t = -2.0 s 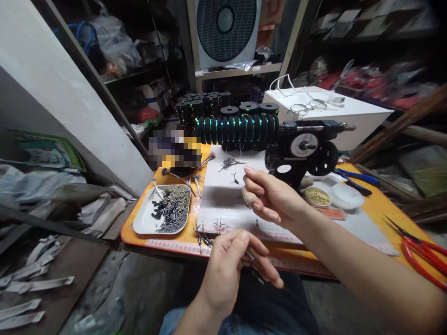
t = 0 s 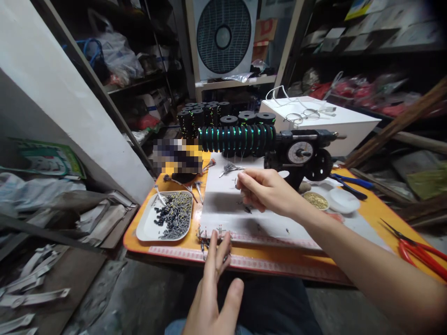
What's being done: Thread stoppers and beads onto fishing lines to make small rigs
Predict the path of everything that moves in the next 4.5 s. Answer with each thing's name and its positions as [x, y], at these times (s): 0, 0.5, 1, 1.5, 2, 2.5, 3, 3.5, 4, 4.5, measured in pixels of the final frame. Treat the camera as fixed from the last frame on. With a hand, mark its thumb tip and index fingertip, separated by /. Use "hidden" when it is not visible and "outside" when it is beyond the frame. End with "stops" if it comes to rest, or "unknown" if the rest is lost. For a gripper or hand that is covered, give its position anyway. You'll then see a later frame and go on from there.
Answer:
fishing line rig with black beads: [241, 189] [251, 224] [259, 288] [254, 239] [259, 265] [258, 281] [253, 280] [246, 284] [244, 293] [246, 292]
left hand: [234, 271]/[212, 232] [253, 227]/[261, 239] [253, 268]/[276, 301] [252, 244]/[255, 221] [255, 235]/[261, 251] [253, 253]/[265, 272] [244, 262]/[257, 275] [234, 279]/[254, 302] [236, 299]/[244, 323] [239, 302]/[251, 326]
right hand: [236, 175]/[241, 191] [253, 182]/[267, 212] [251, 187]/[268, 209] [255, 194]/[253, 209] [255, 186]/[269, 210] [255, 184]/[272, 206] [254, 188]/[253, 212] [245, 271]/[245, 276] [245, 269]/[247, 281] [247, 266]/[245, 278]

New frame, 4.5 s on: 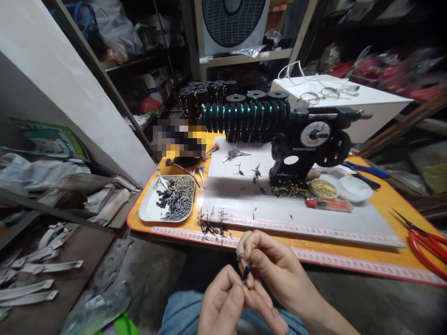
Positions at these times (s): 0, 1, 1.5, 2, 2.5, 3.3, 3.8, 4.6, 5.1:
fishing line rig with black beads: [246, 273] [247, 273] [247, 275] [241, 273] [243, 273] [243, 265] [251, 209] [252, 255] [256, 253]
left hand: [239, 281]/[249, 302] [240, 284]/[249, 305] [240, 285]/[253, 303] [236, 275]/[261, 286] [239, 280]/[262, 277] [239, 274]/[249, 301] [243, 216]/[244, 201] [254, 223]/[263, 241] [254, 228]/[267, 241]
right hand: [248, 249]/[245, 260] [251, 244]/[247, 259] [253, 239]/[252, 256] [248, 267]/[235, 265] [243, 283]/[241, 281] [256, 214]/[242, 202] [251, 172]/[254, 196] [253, 163]/[271, 190] [259, 159]/[274, 188]

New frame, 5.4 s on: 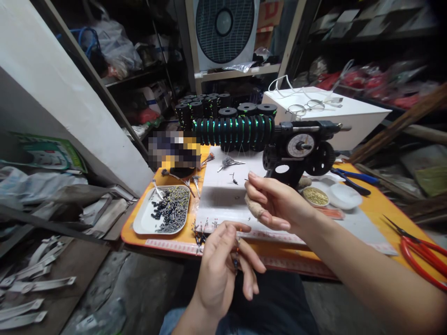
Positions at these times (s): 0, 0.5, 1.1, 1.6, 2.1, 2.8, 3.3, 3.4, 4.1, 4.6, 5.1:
fishing line rig with black beads: [236, 260] [241, 269] [223, 245] [224, 243] [224, 243] [224, 243] hidden hidden hidden hidden hidden
fishing line rig with black beads: hidden hidden [238, 188] [249, 221] [252, 280] [251, 290] [252, 231] [247, 248] [257, 258] [255, 278] [250, 282]
left hand: [231, 225]/[251, 232] [242, 235]/[244, 250] [230, 267]/[221, 227] [251, 218]/[265, 245] [250, 256]/[290, 283] [250, 265]/[290, 297] [250, 230]/[257, 215] [246, 214]/[257, 212] [256, 227]/[262, 246] [246, 245]/[263, 266] [246, 253]/[259, 274]
right hand: [248, 173]/[264, 201] [245, 177]/[258, 204] [241, 167]/[243, 184] [248, 175]/[265, 202] [250, 179]/[267, 204] [251, 179]/[267, 204] [255, 185]/[241, 201] [254, 185]/[240, 201] [256, 172]/[273, 196] [253, 174]/[267, 197] [252, 176]/[266, 200]

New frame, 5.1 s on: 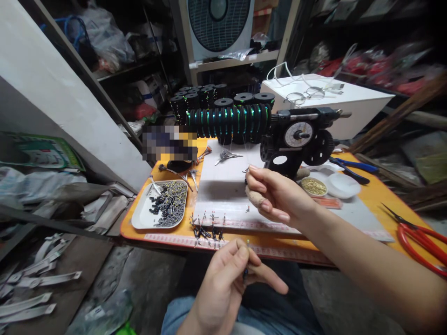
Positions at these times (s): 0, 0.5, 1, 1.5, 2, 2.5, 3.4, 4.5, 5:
fishing line rig with black beads: [246, 272] [244, 272] [243, 271] [242, 262] [244, 224] [250, 210] [240, 238] [227, 240] [229, 238]
fishing line rig with black beads: hidden hidden hidden hidden hidden hidden hidden [244, 181] [256, 212]
left hand: [243, 244]/[255, 264] [243, 249]/[255, 269] [240, 247]/[252, 269] [243, 245]/[249, 263] [242, 223]/[241, 211] [249, 207]/[253, 216] [239, 211]/[249, 217] [234, 261]/[221, 218] [256, 216]/[270, 230]
right hand: [247, 168]/[262, 191] [249, 166]/[263, 190] [249, 165]/[264, 189] [249, 164]/[263, 188] [245, 175]/[231, 189] [248, 166]/[262, 191] [250, 164]/[264, 188] [244, 161]/[248, 179] [257, 172]/[264, 200]

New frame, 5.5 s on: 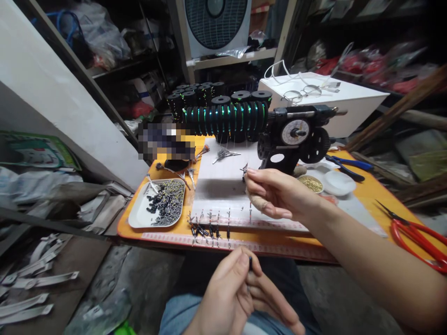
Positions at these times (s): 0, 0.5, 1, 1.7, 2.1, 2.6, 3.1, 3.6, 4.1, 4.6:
fishing line rig with black beads: [250, 263] [250, 276] [255, 268] [255, 214] [253, 249] [248, 277] [247, 278] [246, 280] [245, 278] [247, 236]
left hand: [241, 251]/[253, 273] [241, 260]/[253, 286] [255, 262]/[270, 264] [253, 207]/[263, 219] [253, 220]/[265, 243] [244, 243]/[260, 267] [240, 250]/[257, 277] [240, 256]/[258, 285] [241, 256]/[255, 284] [244, 228]/[237, 208]
right hand: [247, 172]/[265, 195] [248, 172]/[267, 195] [249, 176]/[239, 196] [248, 176]/[241, 197] [254, 163]/[274, 186] [252, 164]/[269, 185] [250, 165]/[267, 186] [250, 164]/[267, 186] [253, 163]/[269, 185] [249, 170]/[239, 185]

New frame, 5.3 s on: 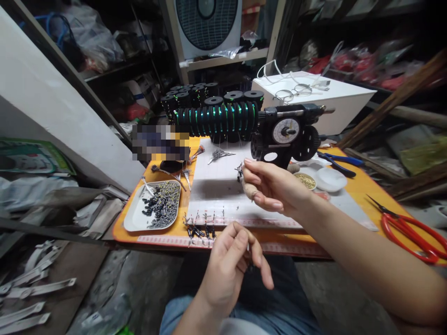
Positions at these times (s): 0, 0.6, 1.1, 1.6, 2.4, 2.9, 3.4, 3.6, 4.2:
fishing line rig with black beads: [249, 258] [250, 260] [250, 269] [224, 248] [224, 236] [224, 236] [224, 236] hidden hidden
fishing line rig with black beads: hidden hidden hidden hidden [254, 245] [256, 276] [256, 258] [251, 225] [253, 200]
left hand: [246, 228]/[252, 246] [243, 239]/[255, 259] [244, 239]/[255, 259] [230, 247]/[223, 217] [253, 232]/[273, 261] [253, 257]/[287, 284] [262, 265]/[283, 252] [247, 218]/[255, 203] [259, 198]/[258, 211]
right hand: [244, 159]/[259, 182] [243, 162]/[256, 185] [242, 161]/[254, 186] [237, 163]/[231, 152] [247, 167]/[264, 193] [251, 167]/[266, 193] [252, 170]/[253, 193] [254, 172]/[239, 190] [257, 170]/[249, 190]

